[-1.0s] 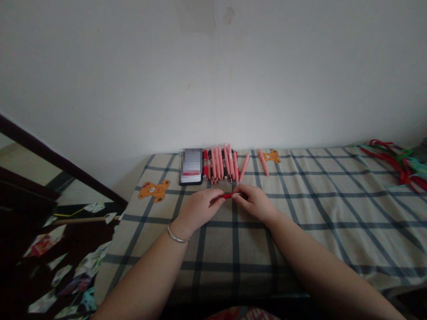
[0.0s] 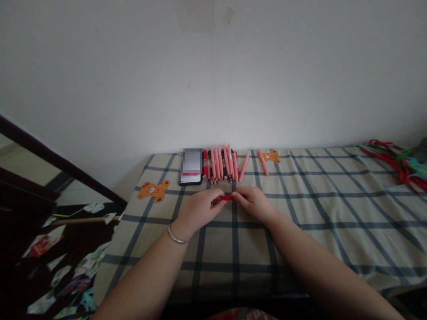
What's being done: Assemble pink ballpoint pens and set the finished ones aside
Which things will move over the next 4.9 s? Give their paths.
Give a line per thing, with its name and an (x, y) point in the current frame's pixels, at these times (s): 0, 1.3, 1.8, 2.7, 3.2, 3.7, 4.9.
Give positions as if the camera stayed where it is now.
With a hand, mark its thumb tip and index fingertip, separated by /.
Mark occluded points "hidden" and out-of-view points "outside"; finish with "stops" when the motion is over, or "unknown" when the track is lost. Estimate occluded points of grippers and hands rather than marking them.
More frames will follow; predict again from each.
red capped pen: (220, 198) (219, 198) (220, 194) (214, 186) (214, 187) (210, 187) (210, 190)
left hand: (224, 202)/(224, 200) (224, 200)/(224, 198) (223, 195)/(225, 190) (193, 177)/(212, 182) (193, 178)/(209, 185) (188, 177)/(201, 187) (192, 178)/(200, 189)
right hand: (232, 194)/(237, 204) (231, 194)/(236, 203) (238, 185)/(243, 198) (234, 191)/(235, 194) (232, 193)/(233, 196) (230, 197)/(231, 196) (228, 200)/(229, 199)

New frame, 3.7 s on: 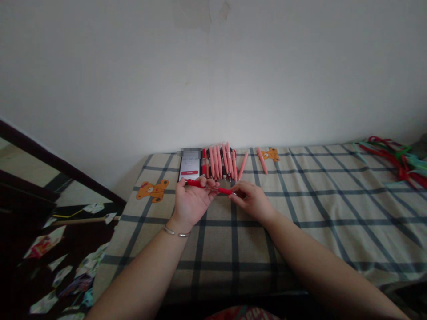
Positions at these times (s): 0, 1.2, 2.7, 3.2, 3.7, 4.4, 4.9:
red capped pen: (209, 187) (209, 189) (242, 189) (263, 173) (254, 165) (260, 163) (258, 158)
left hand: (187, 177)/(200, 186) (191, 177)/(199, 188) (212, 185)/(216, 185) (214, 188)/(218, 188) stops
right hand: (229, 196)/(230, 195) (227, 199)/(228, 198) (259, 168)/(257, 177) (276, 166)/(277, 171) (255, 177)/(256, 179) (260, 174)/(258, 173) (254, 176)/(255, 170)

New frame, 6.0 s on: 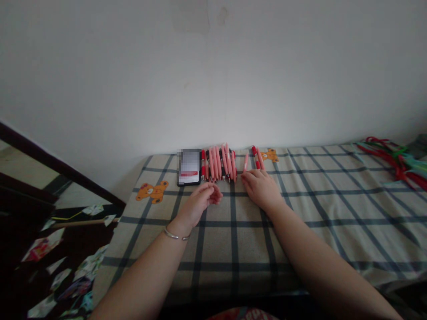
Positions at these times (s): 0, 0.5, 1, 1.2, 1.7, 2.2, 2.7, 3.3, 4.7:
pink ballpoint pen: (246, 164) (243, 165) (242, 168) (242, 169) (238, 169) (225, 190) (225, 197) stops
left hand: (215, 189)/(219, 191) (216, 189)/(218, 191) (215, 189)/(219, 191) (215, 189)/(218, 191) (215, 189)/(219, 191) (209, 181)/(217, 188) (225, 199)/(225, 200) (220, 198)/(221, 196) (223, 199)/(223, 197)
right hand: (244, 180)/(241, 176) (243, 180)/(240, 175) (246, 181)/(247, 180) (248, 181)/(250, 181) (244, 181)/(245, 174) (234, 195)/(234, 194) (230, 200)/(231, 201) (229, 197)/(228, 196) (228, 199)/(233, 199)

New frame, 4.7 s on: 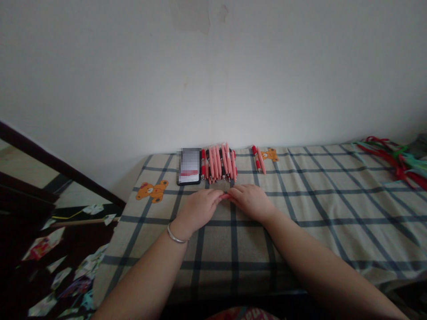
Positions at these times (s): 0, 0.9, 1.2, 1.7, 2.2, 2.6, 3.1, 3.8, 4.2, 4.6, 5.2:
left hand: (223, 199)/(223, 197) (218, 195)/(217, 198) (219, 196)/(214, 200) (223, 198)/(211, 202) stops

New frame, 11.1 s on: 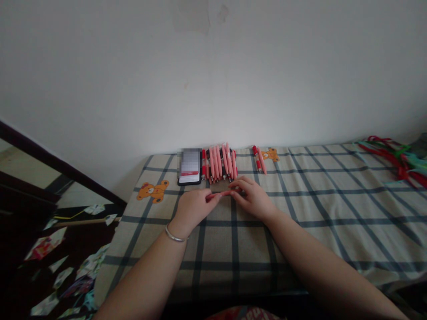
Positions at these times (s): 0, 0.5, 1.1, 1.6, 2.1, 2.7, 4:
right hand: (233, 193)/(228, 189) (231, 193)/(229, 193) (233, 195)/(230, 193) (231, 194)/(230, 194) (233, 195)/(230, 193) (229, 195)/(227, 195) (237, 186)/(237, 183)

